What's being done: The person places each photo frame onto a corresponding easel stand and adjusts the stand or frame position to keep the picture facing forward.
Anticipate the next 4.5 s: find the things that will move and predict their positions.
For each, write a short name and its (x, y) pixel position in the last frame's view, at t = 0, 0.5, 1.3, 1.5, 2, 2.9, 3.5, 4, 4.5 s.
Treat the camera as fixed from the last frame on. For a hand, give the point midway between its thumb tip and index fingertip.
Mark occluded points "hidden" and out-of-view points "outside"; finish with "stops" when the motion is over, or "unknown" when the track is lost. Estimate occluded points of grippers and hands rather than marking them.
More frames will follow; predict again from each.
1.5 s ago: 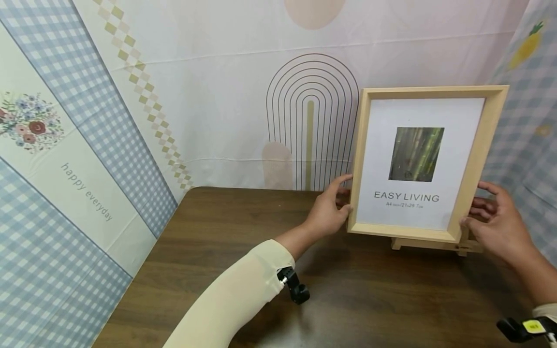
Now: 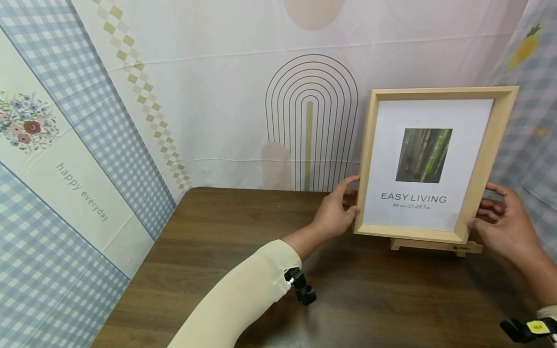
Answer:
light wooden photo frame with EASY LIVING print: (426, 165) (427, 165) (432, 164) (431, 165) (435, 162) stops
left hand: (360, 192) (360, 192) (365, 191) (364, 191) (368, 190) (372, 190) stops
right hand: (479, 199) (478, 199) (484, 199) (483, 199) (486, 197) (489, 197) stops

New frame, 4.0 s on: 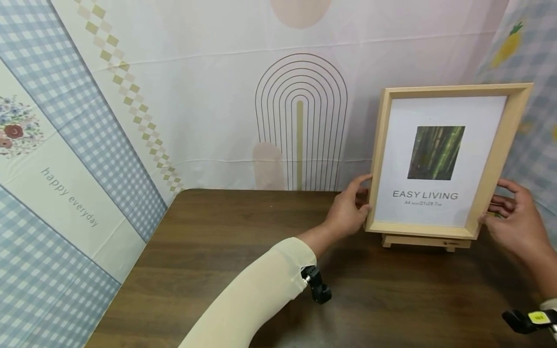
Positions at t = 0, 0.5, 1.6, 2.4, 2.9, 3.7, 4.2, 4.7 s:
left hand: (373, 190) (373, 190) (376, 192) (377, 192) (377, 193) (377, 215) (377, 219) (377, 220)
right hand: (489, 195) (491, 196) (488, 196) (487, 197) (489, 199) (471, 222) stops

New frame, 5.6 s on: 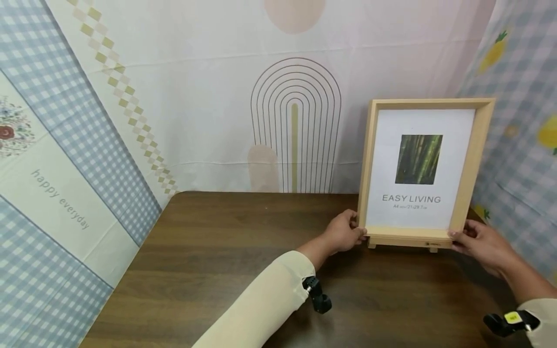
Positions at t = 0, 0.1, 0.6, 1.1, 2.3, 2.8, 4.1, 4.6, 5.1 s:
light wooden photo frame with EASY LIVING print: (419, 168) (420, 168) (414, 168) (410, 169) (401, 170) (396, 170) (384, 170) (379, 171) (374, 170)
small wooden easel stand: (406, 243) (407, 242) (403, 242) (399, 243) (391, 245) (386, 245) (375, 246) (370, 245) (365, 245)
left hand: (364, 223) (364, 223) (360, 223) (356, 223) (348, 226) (344, 226) (332, 227) (329, 227) (323, 226)
right hand: (454, 227) (454, 227) (448, 226) (444, 228) (434, 229) (430, 230) (416, 230) (413, 229) (407, 229)

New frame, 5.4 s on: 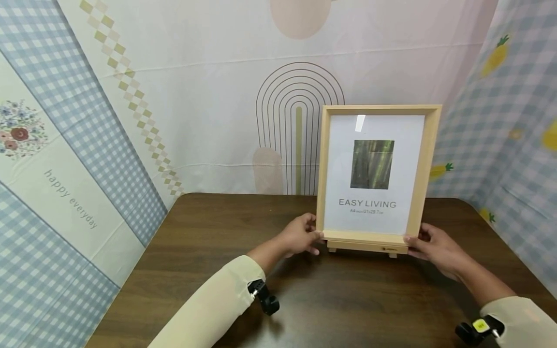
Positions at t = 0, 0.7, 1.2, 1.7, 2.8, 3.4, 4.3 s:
light wooden photo frame with EASY LIVING print: (372, 173) (366, 173) (361, 177) (357, 176) (346, 177) (339, 181) (331, 181)
small wooden easel stand: (365, 246) (359, 246) (354, 252) (349, 251) (339, 251) (332, 257) (325, 256)
left hand: (324, 228) (318, 228) (312, 232) (308, 232) (299, 233) (291, 238) (284, 237)
right hand: (406, 231) (400, 230) (395, 236) (391, 235) (380, 235) (374, 242) (366, 241)

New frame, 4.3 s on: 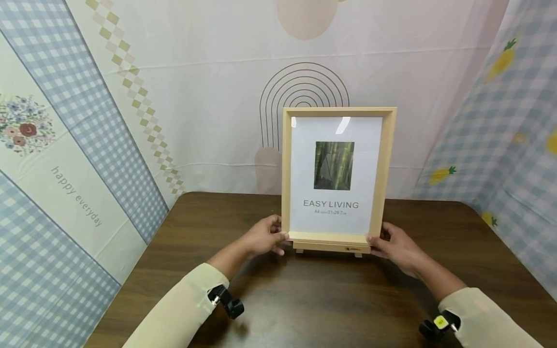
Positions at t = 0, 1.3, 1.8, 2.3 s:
light wooden photo frame with EASY LIVING print: (334, 174) (323, 174) (321, 174) (318, 174)
small wooden easel stand: (331, 246) (321, 247) (318, 247) (316, 247)
left hand: (291, 230) (281, 229) (279, 230) (277, 229)
right hand: (369, 231) (359, 230) stops

